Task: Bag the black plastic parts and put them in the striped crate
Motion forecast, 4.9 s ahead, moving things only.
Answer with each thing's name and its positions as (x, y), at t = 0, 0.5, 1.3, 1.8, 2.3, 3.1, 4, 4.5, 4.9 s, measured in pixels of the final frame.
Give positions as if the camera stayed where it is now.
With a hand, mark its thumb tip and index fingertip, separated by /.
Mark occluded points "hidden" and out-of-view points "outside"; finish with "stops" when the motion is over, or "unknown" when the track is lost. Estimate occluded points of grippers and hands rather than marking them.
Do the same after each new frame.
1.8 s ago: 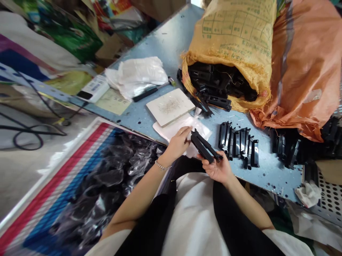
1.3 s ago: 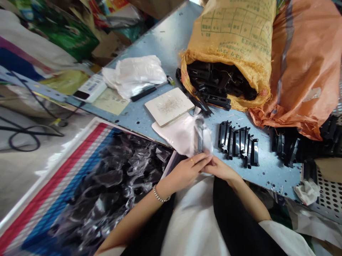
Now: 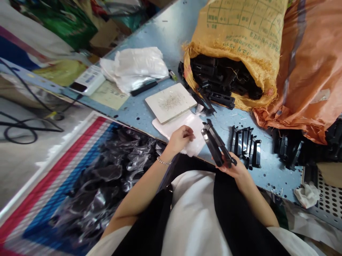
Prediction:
black plastic part: (216, 145) (207, 146) (194, 142) hidden hidden hidden hidden hidden hidden
black plastic part: (236, 141) (236, 141) (236, 141) (233, 143) (217, 145) (208, 144) (207, 150) (174, 167) hidden
black plastic part: (246, 142) (246, 142) (246, 142) (246, 142) (246, 142) (246, 142) (246, 142) (246, 142) (237, 144)
clear plastic bag: hidden hidden hidden hidden (193, 139) (199, 138) (196, 137) (175, 159) hidden
left hand: (195, 137)/(192, 134) (191, 140)/(201, 130) (198, 172)/(207, 157) (196, 143)/(194, 141) (192, 136)/(188, 134) (199, 155)/(211, 146) (191, 157)/(197, 149) (173, 177)/(180, 164) (195, 143)/(194, 140)
right hand: (218, 159)/(218, 162) (213, 153)/(208, 157) (201, 166)/(197, 161) (235, 150)/(239, 142) (222, 152)/(219, 152) (213, 153)/(211, 154) (208, 157)/(206, 159) (217, 163)/(211, 155) (242, 136)/(233, 133)

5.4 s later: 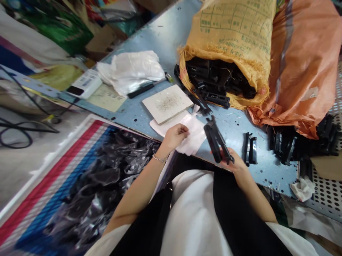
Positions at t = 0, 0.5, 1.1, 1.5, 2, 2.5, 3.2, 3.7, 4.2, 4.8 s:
black plastic part: (217, 141) (203, 144) (203, 141) hidden hidden hidden hidden hidden hidden hidden
black plastic part: (251, 149) (251, 149) (251, 149) (250, 147) (248, 148) (204, 147) (199, 146) hidden hidden hidden
black plastic part: (216, 99) (216, 99) (216, 99) (216, 99) (216, 99) (216, 99) (216, 99) (216, 99) (216, 96) (229, 136)
clear plastic bag: (191, 139) (190, 139) (202, 138) (151, 149) hidden hidden hidden hidden hidden hidden
clear plastic bag: hidden hidden hidden hidden (192, 138) (189, 141) (203, 138) (140, 148) hidden hidden
left hand: (188, 133)/(188, 133) (186, 139)/(196, 132) (201, 162)/(215, 154) (164, 165)/(167, 156) (192, 135)/(192, 139) (182, 132)/(189, 132) (196, 161)/(208, 151) (152, 157)/(155, 151) (185, 145)/(187, 142) (230, 140)/(229, 129)
right hand: (217, 152)/(220, 156) (203, 150)/(198, 153) (205, 153)/(206, 155) (241, 149)/(240, 142) (251, 155)/(249, 153) (207, 153)/(207, 154) (208, 152)/(205, 152) (209, 154)/(206, 149) (224, 102)/(226, 92) (237, 134)/(236, 129)

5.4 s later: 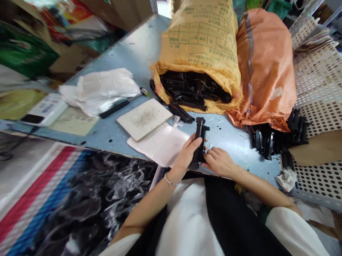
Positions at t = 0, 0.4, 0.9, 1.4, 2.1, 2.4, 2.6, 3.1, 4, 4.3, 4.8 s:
black plastic part: (199, 141) (200, 147) (199, 151) (205, 154) (205, 153) (208, 149) (215, 157) (219, 151) stops
black plastic part: (181, 113) (181, 113) (181, 113) (181, 113) (181, 113) (181, 113) (179, 111) (195, 136) (206, 149) stops
black plastic part: (192, 104) (192, 104) (192, 104) (192, 104) (192, 104) (192, 104) (192, 104) (192, 104) (196, 103) (190, 112) (203, 133)
left hand: (202, 138)/(203, 138) (204, 145)/(199, 131) (203, 151)/(199, 134) (209, 158)/(200, 137) (208, 156)/(202, 136) (205, 145)/(209, 142) (215, 149)/(215, 146) (201, 134)/(198, 133) (205, 143)/(203, 137) (193, 129)/(184, 120) (208, 138)/(201, 124)
right hand: (201, 165)/(205, 159) (209, 143)/(212, 139) (210, 142)/(211, 147) (213, 140)/(215, 150) (213, 138)/(213, 148) (206, 120)/(208, 126) (182, 116)/(189, 110) (206, 129)/(206, 130) (206, 108)/(207, 105) (202, 122)/(203, 123) (210, 124)/(210, 133)

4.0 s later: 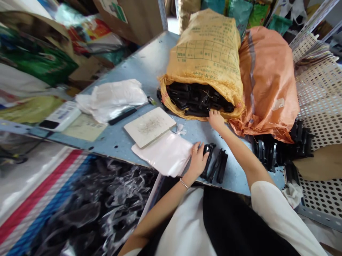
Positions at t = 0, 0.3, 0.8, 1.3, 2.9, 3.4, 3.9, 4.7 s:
black plastic part: (207, 160) (221, 158) stops
black plastic part: (199, 112) (193, 122) (205, 144) (194, 146) (211, 161) stops
black plastic part: hidden hidden hidden hidden (196, 148) (194, 156) (203, 156) (203, 156)
black plastic part: hidden hidden hidden hidden (196, 113) (193, 116) (205, 141) (205, 153)
left hand: (207, 152)/(205, 146) (195, 139)/(187, 129) (209, 149)/(203, 134) (195, 142)/(195, 139) (196, 137)/(197, 137) (194, 148)/(192, 141) (202, 142)/(205, 134) (207, 151)/(202, 134)
right hand: (208, 117)/(209, 115) (204, 132)/(205, 132) (211, 135)/(211, 143) (200, 150)/(204, 149) (198, 167)/(203, 164) (200, 113)/(194, 109) (212, 140)/(207, 152) (210, 144)/(213, 144)

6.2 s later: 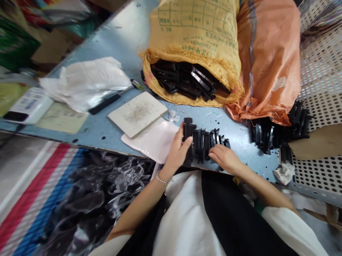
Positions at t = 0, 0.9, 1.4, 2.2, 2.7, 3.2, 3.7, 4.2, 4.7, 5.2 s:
black plastic part: (197, 144) (197, 144) (197, 144) (197, 144) (197, 144) (201, 140) (200, 142) (181, 157) (183, 154) (179, 147)
black plastic part: (188, 141) (192, 145) (182, 156) (176, 156) (147, 160) hidden hidden hidden hidden hidden
clear plastic bag: hidden hidden (169, 147) (167, 147) (155, 152) (61, 186) hidden hidden hidden hidden
left hand: (190, 138)/(184, 123) (178, 148)/(175, 150) (168, 143)/(168, 143) (161, 148)/(165, 133) (178, 178)/(183, 166) (99, 179)/(100, 171) (170, 144)/(167, 146) (163, 145)/(164, 143) (158, 144)/(166, 139) (170, 159)/(181, 147)
right hand: (209, 156)/(210, 154) (198, 160)/(197, 154) (200, 164)/(192, 167) (191, 158)/(183, 164) (176, 172)/(171, 164) (202, 148)/(206, 143) (208, 149)/(205, 146) (190, 165)/(189, 165) (192, 163)/(184, 165) (188, 158)/(182, 157)

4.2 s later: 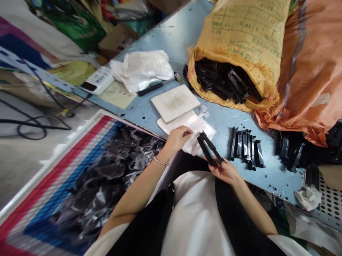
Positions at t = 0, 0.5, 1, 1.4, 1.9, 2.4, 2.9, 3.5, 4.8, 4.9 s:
black plastic part: (246, 145) (246, 145) (246, 145) (246, 145) (246, 145) (246, 145) (246, 145) (246, 145) (234, 155) (232, 154)
black plastic part: (235, 144) (235, 144) (235, 144) (235, 144) (235, 144) (234, 143) (210, 148) (218, 144) hidden hidden
black plastic part: (210, 150) (214, 148) (212, 140) (202, 142) (142, 154) hidden hidden hidden hidden hidden
clear plastic bag: (194, 141) (195, 140) (205, 134) (202, 138) (152, 152) hidden hidden hidden hidden hidden
left hand: (191, 135)/(192, 134) (188, 134)/(194, 131) (199, 150)/(213, 141) (199, 161)/(211, 155) (144, 153)/(141, 150) (200, 140)/(199, 141) (191, 133)/(193, 133) (190, 142)/(194, 131) (196, 137)/(193, 139) (195, 135)/(193, 137)
right hand: (215, 160)/(212, 160) (218, 159)/(208, 159) (215, 153)/(208, 151) (206, 157)/(201, 153) (227, 151)/(225, 146) (236, 154)/(240, 144) (219, 160)/(215, 158) (218, 153)/(210, 152) (243, 144)/(234, 140) (243, 146)/(236, 142)

